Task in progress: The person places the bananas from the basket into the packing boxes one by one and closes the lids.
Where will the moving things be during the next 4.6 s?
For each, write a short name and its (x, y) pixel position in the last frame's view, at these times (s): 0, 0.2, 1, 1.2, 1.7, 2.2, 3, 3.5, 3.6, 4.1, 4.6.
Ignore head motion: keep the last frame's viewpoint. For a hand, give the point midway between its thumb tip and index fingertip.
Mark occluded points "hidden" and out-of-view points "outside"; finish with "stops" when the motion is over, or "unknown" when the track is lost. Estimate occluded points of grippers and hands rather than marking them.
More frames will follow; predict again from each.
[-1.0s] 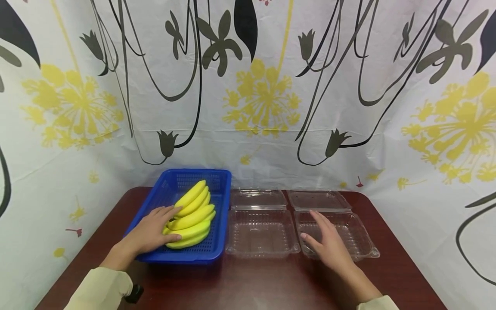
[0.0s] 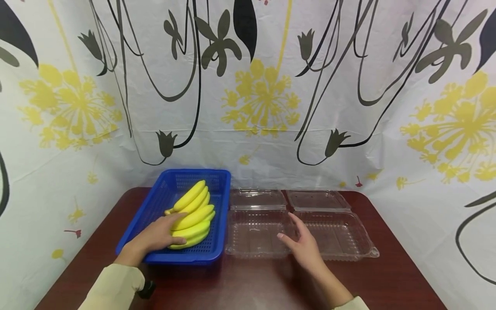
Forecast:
bunch of yellow bananas: (192, 227) (192, 227) (191, 227) (191, 227) (191, 223) (194, 217) (204, 205) (218, 197) (221, 195) (240, 190) (260, 197)
left hand: (192, 227) (192, 228) (191, 229) (190, 229) (190, 225) (192, 218) (201, 209) (215, 203) (218, 203) (236, 200) (256, 206)
right hand: (287, 223) (285, 224) (284, 226) (285, 229) (288, 235) (289, 236) unknown

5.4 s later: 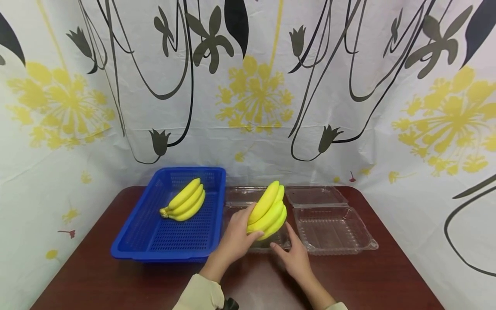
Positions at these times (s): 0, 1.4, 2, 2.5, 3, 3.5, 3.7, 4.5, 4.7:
bunch of yellow bananas: (267, 212) (261, 230) (261, 231) (255, 233) stops
left hand: (264, 217) (260, 230) (258, 230) (250, 222) (237, 216) stops
right hand: (284, 233) (283, 232) (283, 232) (285, 227) (287, 210) (286, 199) stops

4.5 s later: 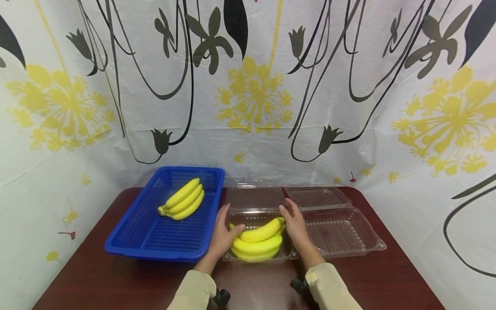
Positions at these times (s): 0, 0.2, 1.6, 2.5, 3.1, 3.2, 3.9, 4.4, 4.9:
left hand: (240, 214) (240, 213) (238, 213) (237, 219) (233, 217) (233, 217) (234, 217) (231, 220) (231, 222)
right hand: (287, 202) (288, 201) (296, 201) (302, 212) (298, 215) (297, 216) (292, 216) (292, 222) (292, 224)

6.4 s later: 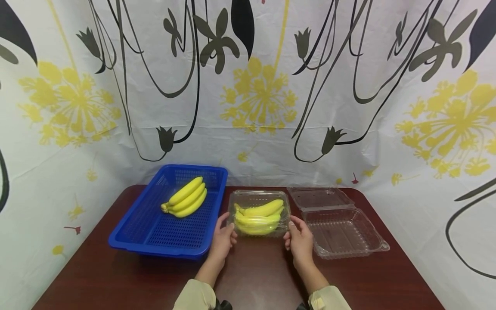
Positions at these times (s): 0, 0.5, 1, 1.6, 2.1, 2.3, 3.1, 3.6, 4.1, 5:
clear plastic clamshell box: (338, 222) (338, 222) (338, 222) (338, 222) (338, 222) (338, 222) (338, 222) (334, 222) (328, 222) (326, 224)
left hand: (235, 219) (238, 221) (247, 218) (237, 208) (215, 192) (206, 185) (196, 182) (194, 188) (193, 190) (197, 184)
right hand: (295, 219) (297, 220) (300, 222) (323, 219) (338, 210) (346, 208) (361, 208) (365, 216) (362, 224) (362, 225)

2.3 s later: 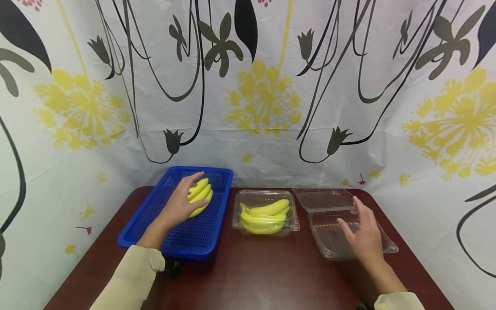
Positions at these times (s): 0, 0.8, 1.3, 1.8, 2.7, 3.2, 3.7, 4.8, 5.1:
bunch of yellow bananas: (198, 198) (198, 198) (195, 199) (194, 201) (199, 193) (213, 179) (231, 173) (279, 190) (289, 197)
clear plastic clamshell box: (341, 222) (341, 222) (339, 224) (333, 224) (331, 225) (330, 224) (324, 225) stops
left hand: (211, 186) (201, 183) (200, 189) (198, 191) (202, 185) (213, 175) (228, 170) (272, 189) (280, 196)
right hand: (351, 209) (367, 209) (372, 217) (369, 225) (369, 227) (368, 227) (364, 228) stops

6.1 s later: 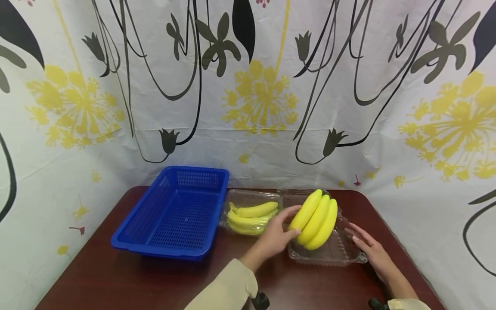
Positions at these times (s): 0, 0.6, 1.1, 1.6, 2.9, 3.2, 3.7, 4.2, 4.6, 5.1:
bunch of yellow bananas: (315, 220) (322, 233) (325, 244) (323, 243) (318, 241) stops
left hand: (306, 219) (316, 229) (322, 235) (314, 233) (297, 240) stops
right hand: (356, 229) (356, 230) (356, 230) (356, 230) (355, 228) (355, 228) (361, 214) (355, 203) (353, 202) (358, 201)

